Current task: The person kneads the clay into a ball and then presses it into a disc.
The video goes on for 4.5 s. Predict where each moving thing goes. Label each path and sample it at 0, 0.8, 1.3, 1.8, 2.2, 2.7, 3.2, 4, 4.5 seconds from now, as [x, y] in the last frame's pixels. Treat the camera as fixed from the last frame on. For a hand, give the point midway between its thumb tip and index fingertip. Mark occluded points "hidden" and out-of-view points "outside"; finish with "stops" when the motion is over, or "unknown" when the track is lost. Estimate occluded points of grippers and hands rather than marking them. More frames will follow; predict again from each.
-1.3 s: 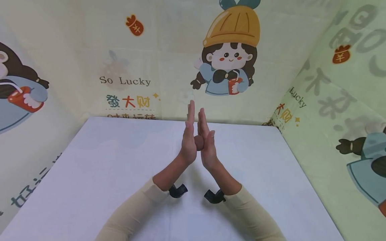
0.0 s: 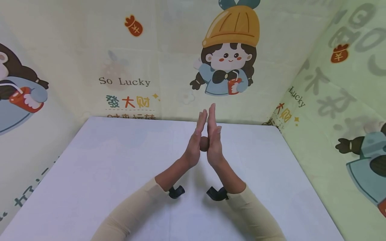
brown clay ball: [204, 144] [206, 143] [200, 144] [196, 143] [198, 144] [203, 144] [208, 143] [197, 145] [192, 144]
left hand: [202, 120] [202, 122] [191, 113] [186, 107] [195, 113] [203, 122] [204, 127] [191, 115] [184, 109]
right hand: [217, 114] [215, 113] [206, 121] [204, 125] [206, 124] [216, 115] [223, 106] [205, 122] [201, 126]

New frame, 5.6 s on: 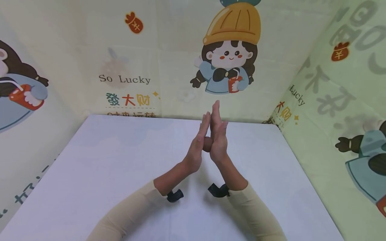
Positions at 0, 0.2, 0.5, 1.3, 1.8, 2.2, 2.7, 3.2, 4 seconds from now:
brown clay ball: [207, 144] [209, 143] [205, 145] [195, 141] [197, 141] [204, 143] [208, 142] [203, 141] [195, 141]
left hand: [205, 125] [205, 126] [201, 123] [185, 105] [194, 111] [202, 121] [205, 126] [199, 117] [192, 110]
right hand: [221, 111] [221, 109] [212, 114] [202, 124] [207, 121] [216, 114] [223, 105] [212, 113] [206, 122]

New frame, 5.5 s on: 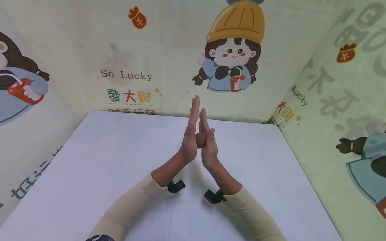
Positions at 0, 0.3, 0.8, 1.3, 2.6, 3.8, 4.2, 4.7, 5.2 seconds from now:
brown clay ball: [200, 140] [196, 139] [198, 138] [204, 137] [199, 133] [201, 134] [206, 134] [203, 135] [196, 135]
left hand: [194, 109] [187, 103] [197, 109] [203, 116] [191, 104] [200, 113] [204, 118] [199, 110] [189, 102]
right hand: [208, 118] [204, 122] [208, 117] [218, 108] [208, 110] [215, 107] [221, 101] [210, 107] [204, 116]

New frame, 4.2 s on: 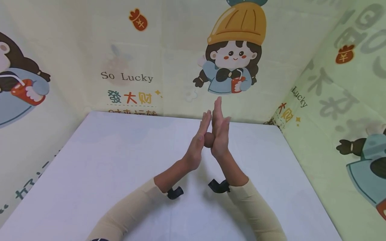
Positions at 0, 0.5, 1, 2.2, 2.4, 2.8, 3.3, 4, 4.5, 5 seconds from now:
brown clay ball: [209, 140] [205, 141] [198, 141] [205, 143] [207, 143] [209, 143] [205, 143] [198, 141] [194, 139] [194, 137]
left hand: [206, 124] [202, 117] [191, 107] [201, 124] [202, 126] [203, 128] [199, 122] [189, 109] [184, 101] [190, 105]
right hand: [224, 106] [213, 113] [206, 121] [217, 113] [220, 110] [221, 109] [214, 115] [205, 120] [202, 126] [204, 123]

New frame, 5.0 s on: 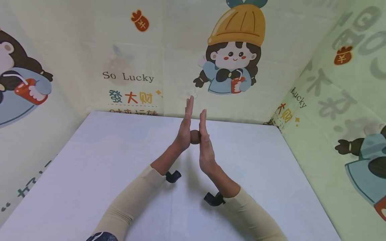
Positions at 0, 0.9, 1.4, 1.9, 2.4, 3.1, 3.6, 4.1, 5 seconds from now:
brown clay ball: [195, 137] [207, 141] [210, 142] [204, 142] [196, 141] [190, 137] [195, 139] [201, 141] [208, 144]
left hand: [190, 105] [206, 123] [208, 127] unknown
right hand: [204, 122] [221, 110] [224, 108] [212, 115] [203, 123] [199, 125] [205, 120] [213, 116] [218, 113]

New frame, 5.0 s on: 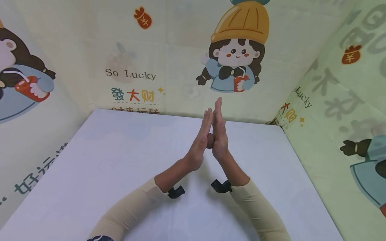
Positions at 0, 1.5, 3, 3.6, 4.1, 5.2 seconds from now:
brown clay ball: [210, 141] [194, 136] [210, 136] [202, 136] [195, 133] [195, 133]
left hand: [210, 123] [185, 98] [209, 119] [199, 107] [188, 94] [193, 105]
right hand: [221, 109] [204, 125] [224, 103] [211, 112] [203, 119] [206, 113]

